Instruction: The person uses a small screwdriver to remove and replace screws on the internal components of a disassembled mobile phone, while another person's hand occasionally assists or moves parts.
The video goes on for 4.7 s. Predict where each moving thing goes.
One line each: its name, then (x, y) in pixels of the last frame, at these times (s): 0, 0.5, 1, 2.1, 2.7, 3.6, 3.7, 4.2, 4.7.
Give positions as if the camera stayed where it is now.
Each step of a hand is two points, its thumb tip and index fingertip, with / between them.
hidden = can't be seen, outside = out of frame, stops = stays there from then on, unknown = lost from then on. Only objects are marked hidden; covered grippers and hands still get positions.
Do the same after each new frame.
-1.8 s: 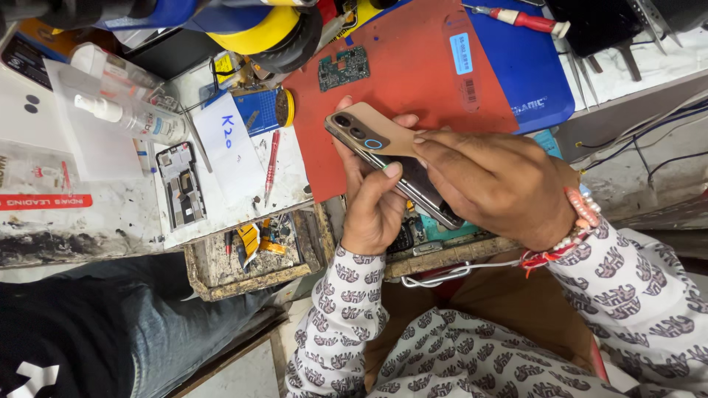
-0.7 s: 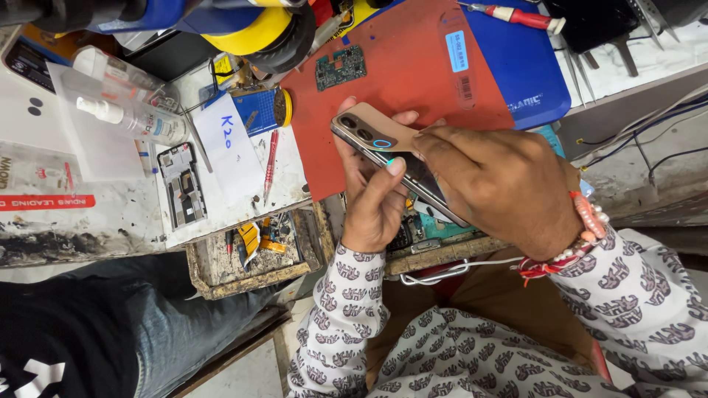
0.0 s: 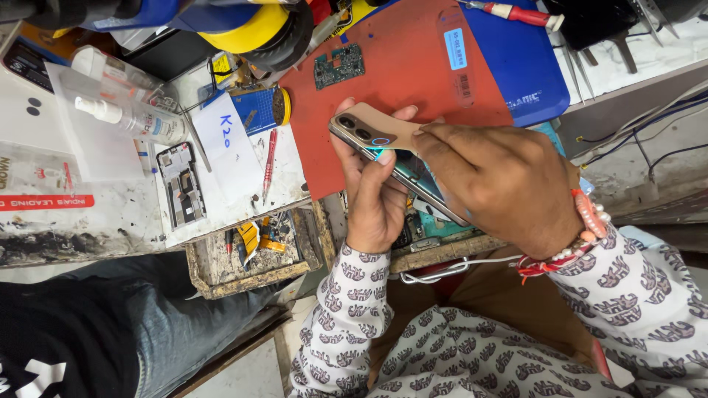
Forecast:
phone back cover: (398, 137) (401, 136) (393, 131) (391, 135) (389, 135) (389, 131) stops
left hand: (388, 156)/(351, 101) (394, 157)/(350, 104) (422, 164)/(359, 110) (428, 179)/(359, 113) (424, 167)/(356, 114) (422, 163)/(357, 112) (425, 162)/(357, 114) (431, 177)/(357, 113) (429, 169)/(354, 112)
right hand: (445, 158)/(426, 133) (461, 189)/(419, 140) (432, 172)/(424, 150) (410, 188)/(404, 145) (412, 176)/(400, 156) (417, 168)/(407, 142) (414, 167)/(407, 138) (402, 162)/(412, 141) (405, 157)/(414, 139)

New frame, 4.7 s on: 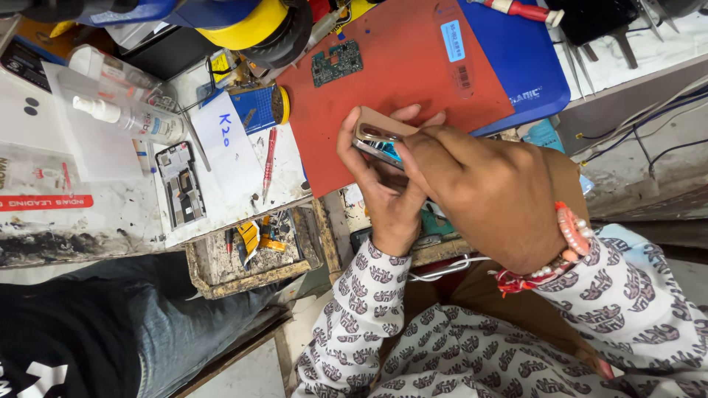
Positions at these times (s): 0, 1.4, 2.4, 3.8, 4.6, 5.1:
smartphone body: (394, 163) (421, 164) (414, 181) (362, 222) (376, 192) (378, 191)
phone back cover: (393, 126) (413, 123) (480, 87) (411, 25) (398, 30) (389, 35)
left hand: (434, 168)/(359, 111) (429, 169)/(355, 109) (403, 205)/(356, 114) (347, 253)/(325, 167) (367, 211)/(342, 140) (370, 212)/(345, 142)
right hand: (410, 156)/(419, 138) (442, 124)/(430, 101) (504, 51)/(511, 50) outside (436, 11)/(438, 3) (451, 60)/(450, 37)

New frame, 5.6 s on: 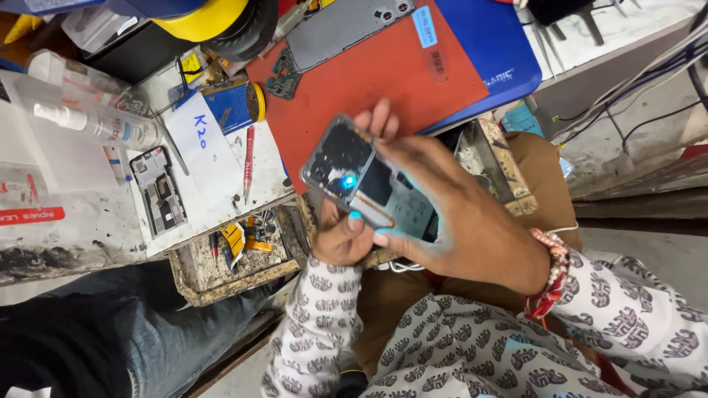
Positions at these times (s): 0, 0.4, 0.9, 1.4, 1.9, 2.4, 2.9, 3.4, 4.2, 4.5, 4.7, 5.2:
smartphone body: (376, 185) (381, 163) (383, 163) (384, 161) (384, 160) (388, 155) (355, 156) (397, 106) (376, 118) (355, 121) (360, 119) (416, 81)
left hand: (367, 218)/(363, 120) (372, 211)/(371, 78) (372, 227)/(364, 80) (382, 224)/(366, 80) (383, 220)/(363, 85) (378, 205)/(362, 87) (336, 207)/(359, 92) (380, 150)/(422, 104) (380, 168)/(414, 174) (385, 195)/(386, 201) (342, 181)/(343, 171) (359, 159)/(332, 130)
right hand: (385, 246)/(385, 143) (387, 218)/(397, 119) (391, 216)/(412, 112) (392, 208)/(412, 111) (394, 210)/(408, 116) (397, 211)/(406, 106) (370, 225)/(336, 172) (401, 173)/(378, 128) (391, 169)/(370, 78) (375, 157)/(332, 90) (378, 159)/(336, 95) (444, 126)/(399, 45)

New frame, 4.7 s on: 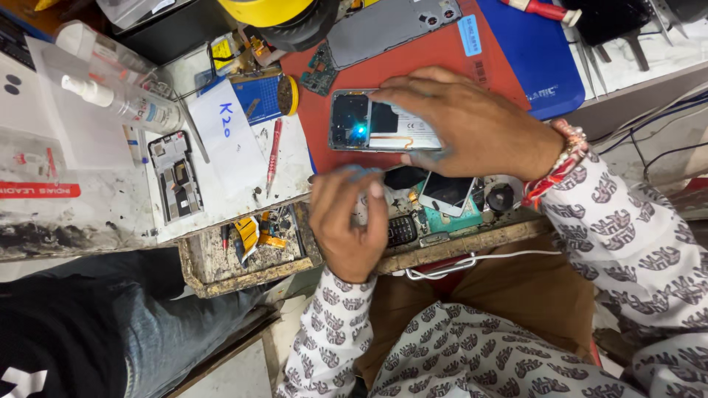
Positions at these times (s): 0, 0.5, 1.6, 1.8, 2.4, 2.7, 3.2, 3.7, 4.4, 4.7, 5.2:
smartphone body: (396, 122) (459, 89) (422, 110) (422, 110) (420, 116) (420, 116) (423, 115) (421, 114) (416, 114) (432, 103) (432, 103)
small red and white screwdriver: (535, 8) (535, 8) hidden hidden (423, 112) (422, 106) (449, 99) (429, 111) (441, 91) (574, 49) (658, 48)
left hand: (373, 183)/(374, 173) (390, 163)/(366, 131) (386, 160)/(347, 125) (389, 158)/(346, 122) (395, 154)/(346, 120) (393, 155)/(345, 119) (394, 157)/(348, 121) (392, 160)/(348, 124) (388, 161)/(354, 128) (385, 172)/(347, 138) (415, 241)/(392, 200)
right hand: (409, 163)/(375, 96) (480, 137)/(447, 51) (566, 18)/(568, 20) (601, 16)/(588, 32) (422, 154)/(401, 86) (427, 153)/(424, 91) (446, 145)/(434, 87) (434, 149)/(400, 79) (437, 129)/(421, 71) (545, 57)/(546, 46) (621, 55)/(650, 24)

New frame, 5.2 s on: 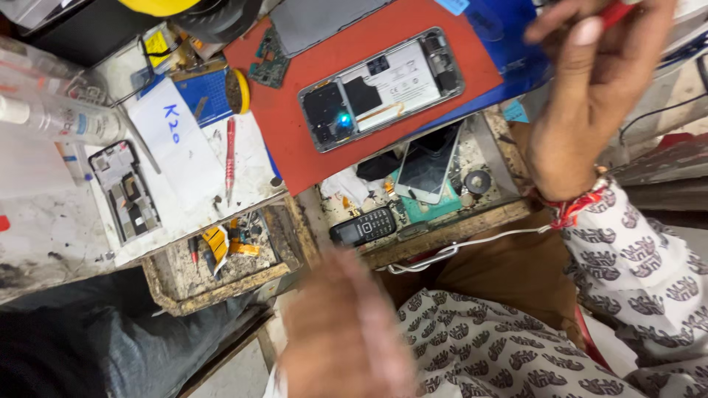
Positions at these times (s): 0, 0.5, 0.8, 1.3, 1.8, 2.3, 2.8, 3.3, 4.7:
smartphone body: (382, 90) (382, 90) (388, 94) (389, 101) (392, 97) (400, 90) (405, 89) (400, 89) (396, 95)
small red and white screwdriver: (611, 15) (475, 44) (405, 59) (396, 49) (413, 19) (498, 19) (504, 20) (497, 22) (383, 89)
left hand: (383, 239)/(352, 199) (377, 206)/(326, 166) (373, 195)/(311, 155) (366, 155)/(287, 89) (382, 142)/(327, 34) (393, 134)/(328, 30) (345, 120)/(336, 58) (376, 129)/(332, 39) (399, 140)/(300, 59)
right hand: (575, 26)/outside (477, 84)/(480, 32) (409, 133)/(385, 62) (402, 136)/(375, 55) (410, 119)/(387, 38) (523, 24)/(529, 13) (508, 28)/outside (508, 29)/outside (370, 122)/(370, 59)

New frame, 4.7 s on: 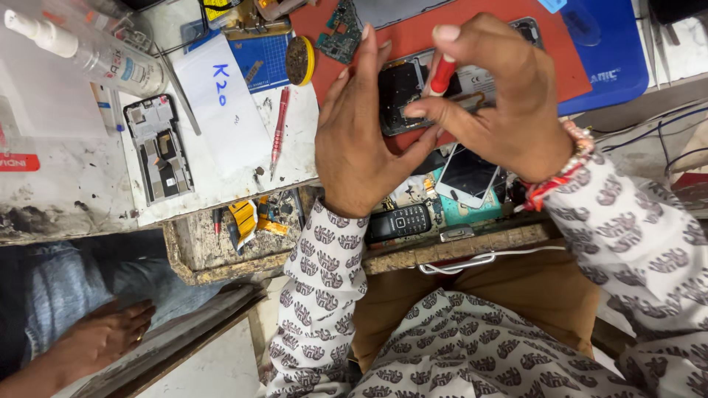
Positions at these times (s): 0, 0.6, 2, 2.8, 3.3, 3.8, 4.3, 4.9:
smartphone body: (459, 80) (457, 79) (446, 75) stops
small red and white screwdriver: (441, 73) (432, 59) (434, 62) (456, 38) (454, 40) (458, 38) (474, 12) outside
left hand: (442, 130)/(362, 31) (429, 124)/(364, 53) (421, 131)/(389, 102) (414, 125)/(405, 113) (409, 126)/(402, 110) (412, 125)/(405, 114) (427, 171)/(415, 171) (377, 142)/(370, 129)
right hand: (418, 108)/(438, 38) (426, 106)/(435, 21) (409, 111)/(429, 21) (437, 75)/outside (438, 71)/outside (442, 75)/outside (459, 32)/outside (416, 15)/outside

